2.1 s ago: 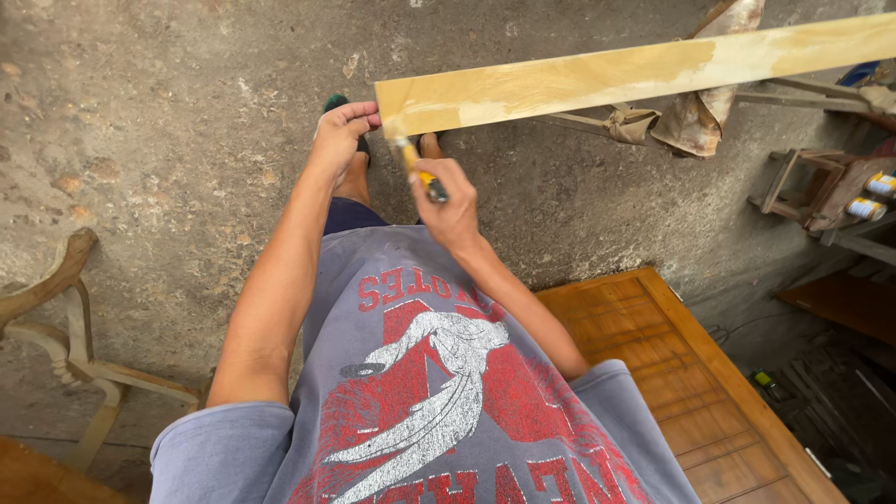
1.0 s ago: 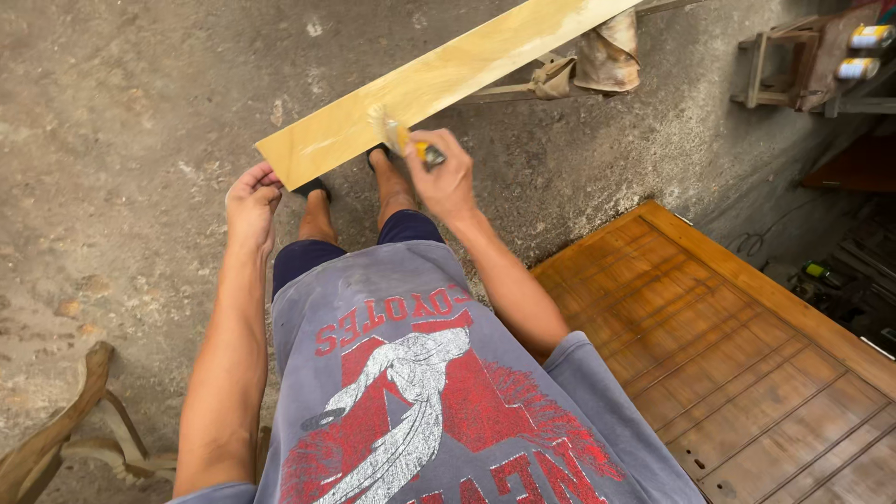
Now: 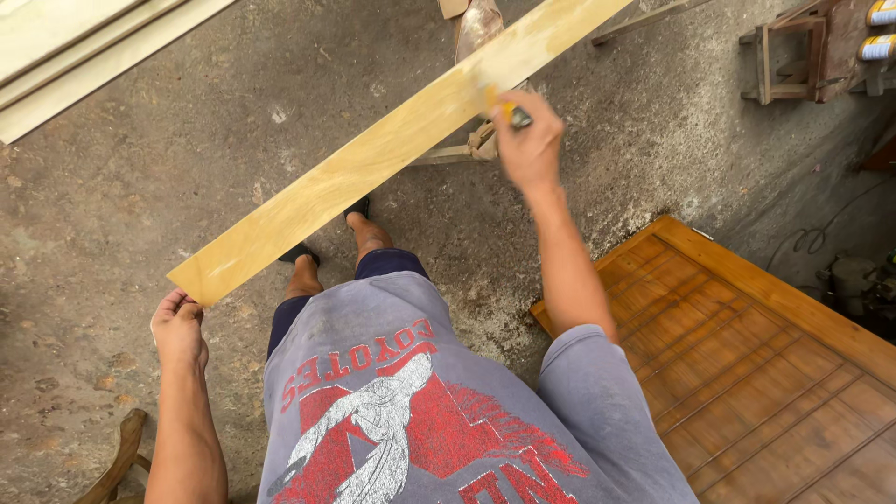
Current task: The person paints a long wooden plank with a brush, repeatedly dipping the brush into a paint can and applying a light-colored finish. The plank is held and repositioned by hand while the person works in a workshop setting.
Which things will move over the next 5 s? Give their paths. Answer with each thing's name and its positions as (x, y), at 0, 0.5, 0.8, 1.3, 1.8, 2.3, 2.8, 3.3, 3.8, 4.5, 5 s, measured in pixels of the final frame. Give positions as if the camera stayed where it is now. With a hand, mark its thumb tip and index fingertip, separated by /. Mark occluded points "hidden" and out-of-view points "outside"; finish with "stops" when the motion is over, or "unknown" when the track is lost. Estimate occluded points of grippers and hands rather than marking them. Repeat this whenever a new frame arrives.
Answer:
long wooden plank: (434, 112) (457, 106) (465, 99) (463, 96) (470, 88) (497, 79) (523, 63) outside outside (487, 102) (467, 104)
yellow-handled paintbrush: (501, 102) (551, 40) (547, 60) (574, 58) (579, 68) (629, 2) (670, 8) (419, 146) (216, 238) (161, 294) (195, 294)
left hand: (200, 304)/(194, 284) (203, 293)/(165, 283) (340, 219)/(299, 181) (381, 208)/(351, 154) (377, 212)/(348, 158) (354, 225)/(309, 184) (269, 253)/(215, 254) (252, 252)/(270, 247) (280, 268)/(283, 254) (286, 264)/(280, 252) (287, 270)/(280, 256)
right hand: (497, 116)/(500, 106) (531, 57)/(531, 51) (545, 65)/(544, 64) (554, 73)/(553, 74) (578, 72)/(577, 70) outside (652, 20)/(656, 11) (420, 150)/(420, 140) (205, 240)/(209, 230) (176, 304)/(167, 293) (189, 291)/(180, 282)

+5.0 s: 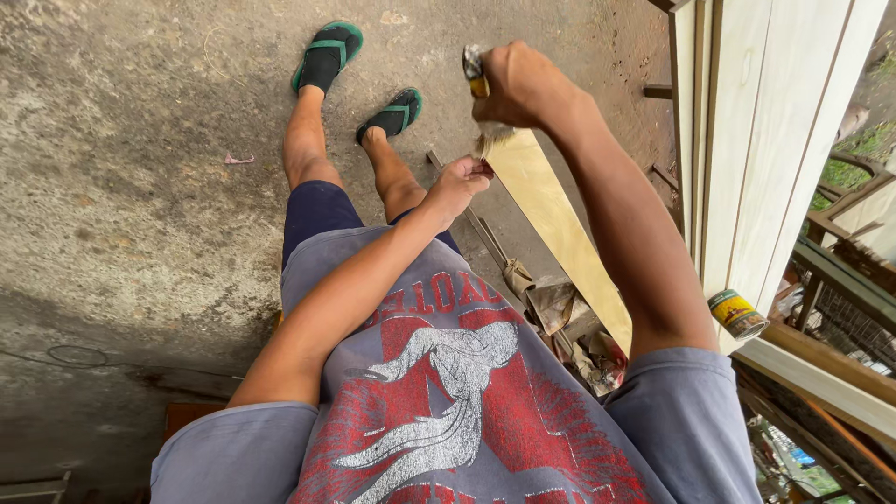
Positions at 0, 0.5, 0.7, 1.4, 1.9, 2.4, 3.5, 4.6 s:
long wooden plank: (568, 241) (565, 210) (624, 255) (625, 275) (625, 275) (625, 275) (575, 316) (570, 312)
yellow-handled paintbrush: (482, 95) (487, 53) (493, 38) (527, 304) (457, 366) (471, 374) (717, 342) (715, 327)
left hand: (488, 182)/(499, 167) (476, 163)/(486, 144) (468, 153)/(477, 131) (314, 92)/(287, 79) (518, 255)/(518, 248) (553, 307)/(547, 298) (578, 335)/(604, 322) (585, 326)/(593, 320)
right hand: (495, 94)/(502, 76) (485, 47)/(497, 35) (495, 27)/(506, 22) (526, 307)/(524, 306) (461, 372)/(458, 366) (475, 381)/(472, 376) (722, 343)/(722, 341) (721, 326)/(716, 324)

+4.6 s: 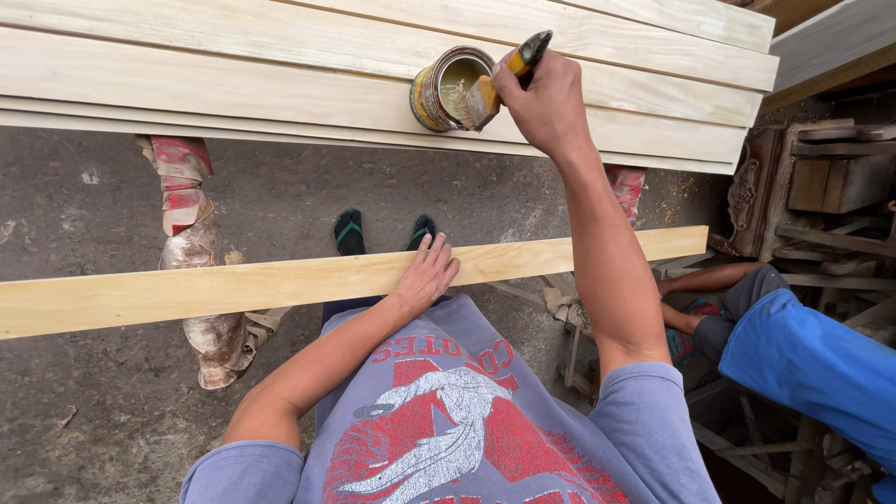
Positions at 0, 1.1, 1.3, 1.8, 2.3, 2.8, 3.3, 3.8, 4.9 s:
long wooden plank: (364, 276) (486, 245) (496, 228) (484, 236) (482, 250) (457, 257) (398, 255) (412, 241) (429, 226)
yellow-handled paintbrush: (504, 80) (715, 278) (747, 274) (770, 258) (686, 280) (549, 299) (488, 286) (520, 274) (621, 275)
left hand: (446, 275)/(452, 258) (444, 277)/(452, 262) (435, 261)/(441, 248) (417, 273)/(419, 258) (415, 287)/(415, 277) (435, 273)/(441, 261) (344, 275)/(345, 257) (334, 263)/(337, 254) (339, 246)/(342, 239)
right hand: (498, 66)/(504, 74) (724, 290)/(719, 284) (754, 284)/(750, 279) (778, 259)/(776, 256) (690, 284)/(694, 281) (556, 307)/(562, 298) (497, 301)/(499, 286) (522, 289)/(523, 276) (623, 280)/(629, 272)

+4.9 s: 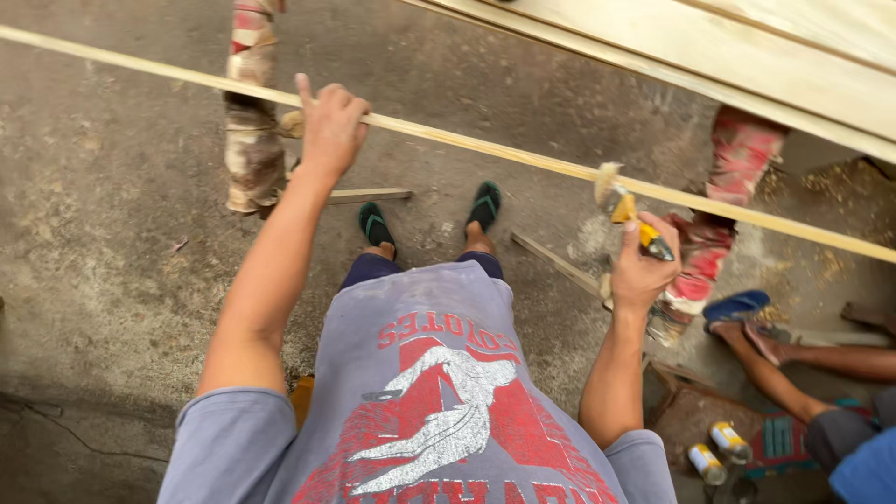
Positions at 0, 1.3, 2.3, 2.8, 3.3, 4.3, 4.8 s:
long wooden plank: (455, 140) (412, 107) (360, 64) (299, 46) (283, 67) (309, 76) (311, 80)
yellow-handled paintbrush: (630, 217) (321, 93) (363, 71) (325, 47) outside outside (134, 46)
left hand: (358, 125)/(361, 116) (167, 48)/(179, 57) (134, 63)/outside outside (14, 19)/outside (25, 16)/(4, 4) (3, 26)/outside
right hand: (630, 223)/(641, 217) (332, 110)/(332, 85) (358, 83)/(364, 71) (323, 48)/(330, 37) outside outside (147, 67)/(144, 48)

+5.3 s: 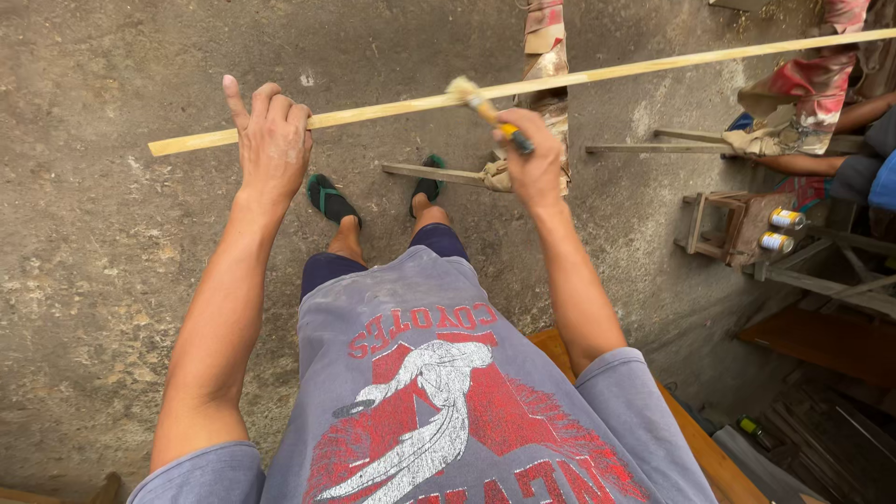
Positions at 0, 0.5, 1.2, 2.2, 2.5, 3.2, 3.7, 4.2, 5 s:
long wooden plank: (560, 80) (535, 74) (517, 60) (497, 67) (528, 36) outside outside (507, 41) (493, 86)
yellow-handled paintbrush: (491, 115) (514, 104) (621, 75) (567, 83) (535, 78) (557, 283) (608, 259) (709, 191) (680, 112)
left hand: (294, 129)/(299, 125) (302, 123)/(306, 114) (289, 111)/(292, 107) (295, 102)/(296, 97) (295, 90)/(293, 82) (352, 55)/(341, 46) outside (459, 51)/(453, 24) (450, 100)/(450, 95)
right hand: (477, 135)/(480, 118) (497, 123)/(504, 107) (605, 79)/(607, 86) (544, 89)/(547, 93) (534, 85)/(539, 86) (565, 259)/(568, 264) (615, 246)/(617, 244) (710, 169)/(713, 161) (716, 35)/(700, 40)

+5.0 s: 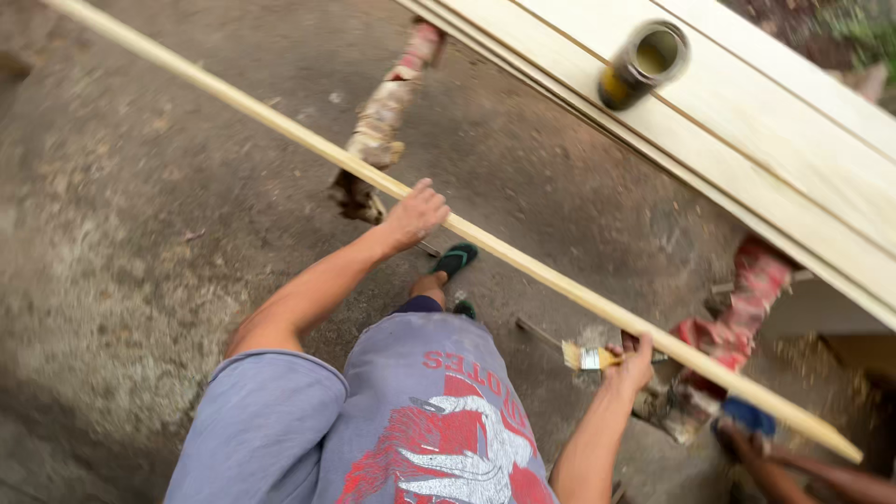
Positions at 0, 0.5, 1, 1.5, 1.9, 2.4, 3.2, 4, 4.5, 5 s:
long wooden plank: (476, 237) (309, 253) (171, 248) (53, 195) outside outside outside outside outside outside
yellow-handled paintbrush: (602, 358) (531, 342) (385, 280) (245, 143) (80, 80) (41, 65) (25, 2) outside outside (188, 432)
left hand: (433, 213)/(435, 211) (282, 277)/(280, 276) (83, 269)/(82, 273) outside outside outside outside outside outside outside
right hand: (649, 316)/(639, 315) (556, 298)/(550, 293) (394, 218)/(387, 216) (220, 64)/(228, 68) (34, 8)/(53, 19) outside outside outside outside (193, 403)/(183, 414)

